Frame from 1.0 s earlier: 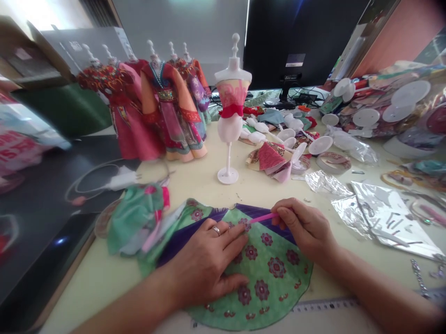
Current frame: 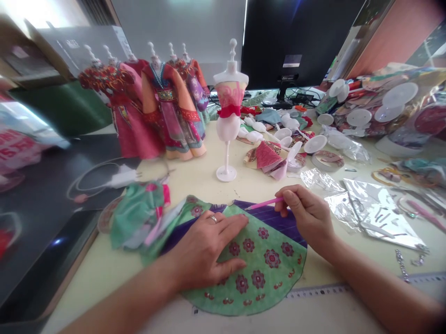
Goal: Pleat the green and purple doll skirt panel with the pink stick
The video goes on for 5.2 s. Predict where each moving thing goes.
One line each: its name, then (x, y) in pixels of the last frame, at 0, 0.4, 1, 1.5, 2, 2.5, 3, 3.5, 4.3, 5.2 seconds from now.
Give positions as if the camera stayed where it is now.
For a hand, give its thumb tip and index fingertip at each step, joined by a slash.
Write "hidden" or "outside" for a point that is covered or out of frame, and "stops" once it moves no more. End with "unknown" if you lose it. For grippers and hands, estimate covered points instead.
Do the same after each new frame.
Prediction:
pink stick: (266, 203) (281, 174) (307, 175) (274, 186) (314, 195) (310, 213) (300, 222) stops
green and purple doll skirt panel: (236, 250) (236, 250) (244, 234) (227, 221) (244, 247) (243, 254) (241, 246) stops
left hand: (248, 264)/(250, 222) (246, 275)/(250, 240) (244, 235)/(242, 240) (212, 206)/(207, 208) (239, 287)/(240, 272) (192, 243)/(193, 229) (170, 232)/(169, 218) (187, 211)/(180, 214) (190, 165)/(190, 159) (178, 271)/(184, 283)
right hand: (283, 191)/(277, 198) (297, 182)/(298, 184) (321, 187)/(299, 184) (276, 219)/(271, 202) (336, 230)/(328, 220) (327, 250)/(317, 235) (317, 259)/(303, 239) (321, 262)/(307, 241) (318, 259)/(305, 238) (316, 257)/(304, 236)

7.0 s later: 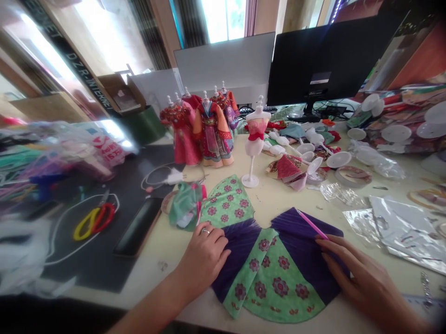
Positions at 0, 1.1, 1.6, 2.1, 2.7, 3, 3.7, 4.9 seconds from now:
pink stick: (314, 227) (319, 226) (323, 227) (321, 226) (316, 229) (302, 245) (318, 236) (344, 200)
green and purple doll skirt panel: (262, 249) (266, 253) (266, 253) (266, 253) (260, 250) (251, 237) (248, 231) (250, 227)
right hand: (328, 256)/(317, 242) (330, 255)/(323, 241) (331, 254)/(324, 241) (332, 254)/(324, 241) (329, 257)/(317, 244) (327, 276)/(312, 262) (339, 256)/(325, 244) (351, 190)/(348, 199)

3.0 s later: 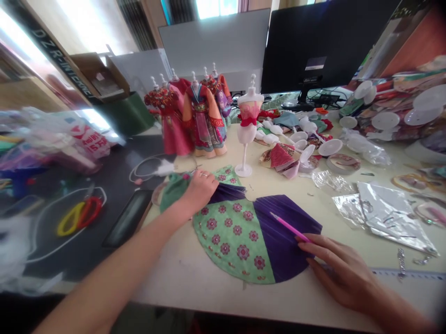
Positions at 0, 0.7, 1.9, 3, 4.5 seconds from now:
pink stick: (293, 230) (309, 220) (334, 185) (309, 179) (262, 216)
left hand: (210, 183)/(215, 189) (223, 198)/(228, 192) (245, 230)/(250, 237) (241, 228)/(251, 229) (259, 227)/(265, 226)
right hand: (316, 257)/(301, 245) (328, 238)/(315, 228) (341, 176)/(338, 184) (317, 189)/(310, 193) (277, 233)/(272, 233)

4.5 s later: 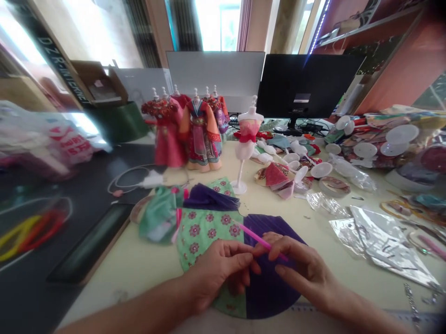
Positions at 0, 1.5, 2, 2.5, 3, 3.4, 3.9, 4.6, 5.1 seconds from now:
pink stick: (261, 241) (255, 249) stops
left hand: (258, 256)/(263, 254) (232, 227)/(235, 231) (233, 231)/(238, 232) (234, 230)/(237, 235) (233, 231)/(238, 233) (233, 231)/(238, 233) (234, 233)/(238, 237) stops

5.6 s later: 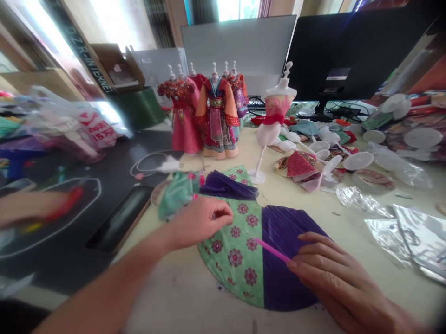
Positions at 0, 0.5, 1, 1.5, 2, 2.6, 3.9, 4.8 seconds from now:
pink stick: (277, 253) (259, 273) (259, 273) (259, 274) (260, 275) (280, 261) (374, 205) (356, 207)
left hand: (235, 219)/(234, 225) (221, 243)/(221, 254) (225, 247)/(225, 259) (238, 253)/(227, 258) (241, 253)/(228, 258) (240, 255)/(228, 259) (232, 200)/(233, 188) (248, 221)/(254, 218)
right hand: (311, 278)/(290, 271) (298, 300)/(271, 290) (294, 297)/(269, 289) (291, 294)/(268, 289) (294, 298)/(270, 290) (314, 277)/(295, 274) (391, 193)/(385, 203) (392, 184)/(377, 202)

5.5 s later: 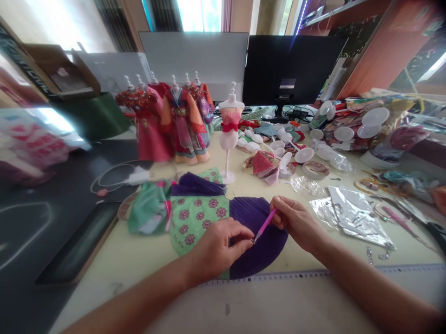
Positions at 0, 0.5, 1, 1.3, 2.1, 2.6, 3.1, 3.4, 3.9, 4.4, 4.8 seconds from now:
pink stick: (266, 223) (265, 213) (258, 217) (249, 234) (242, 227) stops
left hand: (251, 242)/(255, 244) (247, 235)/(245, 243) (221, 211)/(223, 217) (208, 217)/(211, 222) (207, 236)/(207, 243) stops
right hand: (274, 196)/(274, 213) (283, 193)/(278, 206) (276, 206)/(275, 216) (260, 229)/(261, 234) (251, 221)/(252, 227) (251, 222)/(252, 228) (251, 221)/(251, 227) (251, 225)/(249, 228) stops

